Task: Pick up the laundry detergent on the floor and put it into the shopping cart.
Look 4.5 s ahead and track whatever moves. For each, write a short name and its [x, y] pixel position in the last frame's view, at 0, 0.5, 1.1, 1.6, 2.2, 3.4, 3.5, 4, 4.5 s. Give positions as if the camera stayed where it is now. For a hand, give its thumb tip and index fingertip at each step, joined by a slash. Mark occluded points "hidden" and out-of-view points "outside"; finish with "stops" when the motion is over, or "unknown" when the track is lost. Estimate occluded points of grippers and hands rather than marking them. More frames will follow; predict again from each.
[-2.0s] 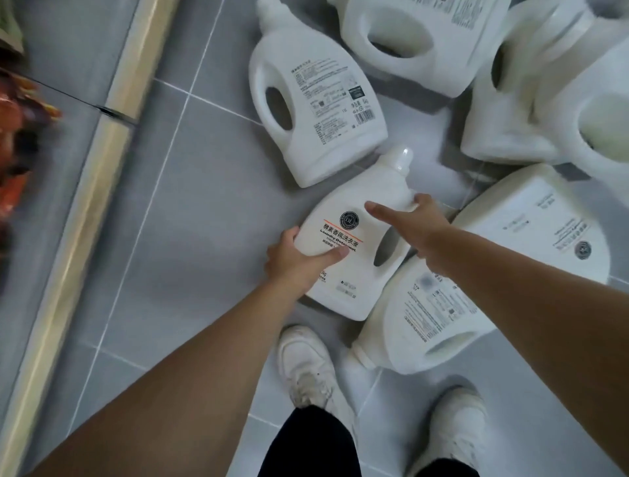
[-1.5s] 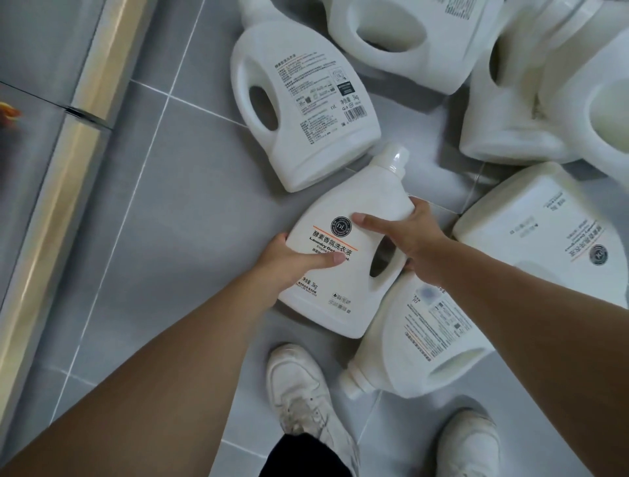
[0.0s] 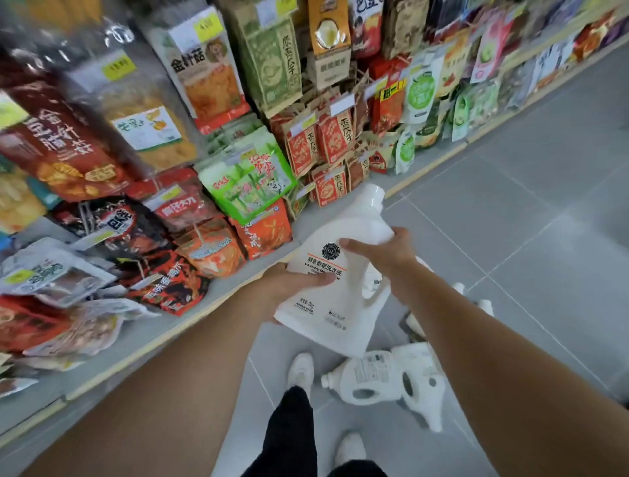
white laundry detergent bottle: [336, 278] [247, 355] outside outside outside outside outside outside outside
left hand: [336, 281]/[321, 282] [242, 367]/[231, 361] outside outside outside outside outside outside outside
right hand: [345, 240]/[383, 234] [231, 305]/[290, 266] outside/[21, 411] outside outside outside outside outside outside

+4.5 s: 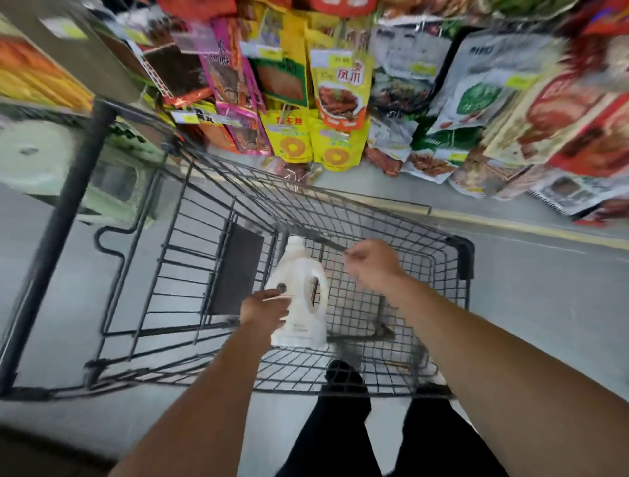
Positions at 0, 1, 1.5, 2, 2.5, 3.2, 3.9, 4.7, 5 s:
left hand: [281, 308]/[284, 300] outside outside outside outside outside outside outside outside
right hand: [342, 259]/[343, 260] outside outside outside outside outside outside outside outside

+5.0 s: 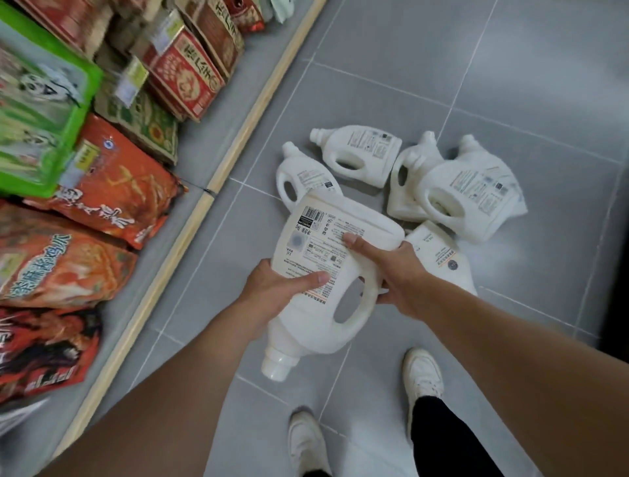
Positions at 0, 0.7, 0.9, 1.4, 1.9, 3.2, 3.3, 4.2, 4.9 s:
white laundry detergent bottle: [326, 278] outside outside hidden hidden hidden hidden hidden outside
left hand: [327, 283]/[311, 274] outside unknown
right hand: [341, 238]/[357, 240] outside/[139, 328] unknown

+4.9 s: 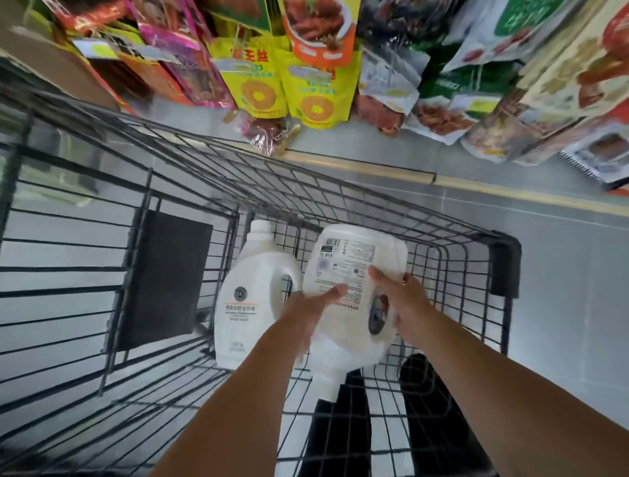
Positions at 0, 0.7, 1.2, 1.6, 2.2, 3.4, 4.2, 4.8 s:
white laundry detergent bottle: [352, 298] [352, 291] [372, 291] stops
left hand: [351, 289]/[329, 294] [354, 294]/[320, 287] [411, 278]/[406, 287] outside outside outside outside outside
right hand: [362, 269]/[373, 273] [369, 283]/[391, 273] [496, 280]/[489, 289] outside unknown

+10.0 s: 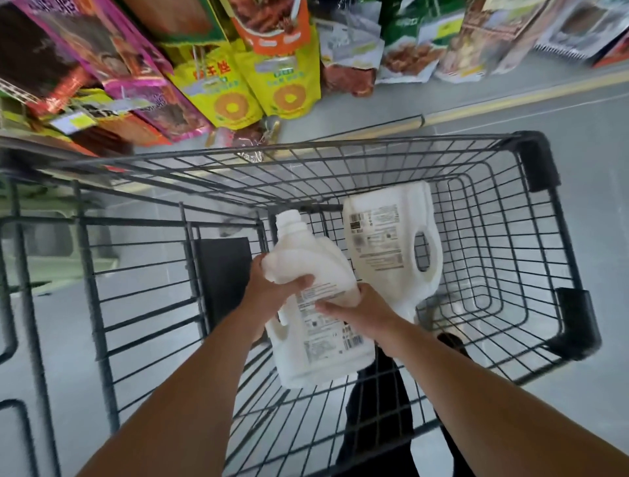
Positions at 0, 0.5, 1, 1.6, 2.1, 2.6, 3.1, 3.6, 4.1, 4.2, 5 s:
white laundry detergent bottle: [313, 305] [311, 313] [352, 373] [352, 373] hidden hidden hidden hidden hidden hidden hidden
left hand: [315, 273]/[271, 253] [310, 285]/[265, 275] [405, 261]/[387, 281] outside unknown
right hand: [311, 309]/[327, 299] [328, 314]/[355, 295] [479, 263]/[474, 269] outside unknown

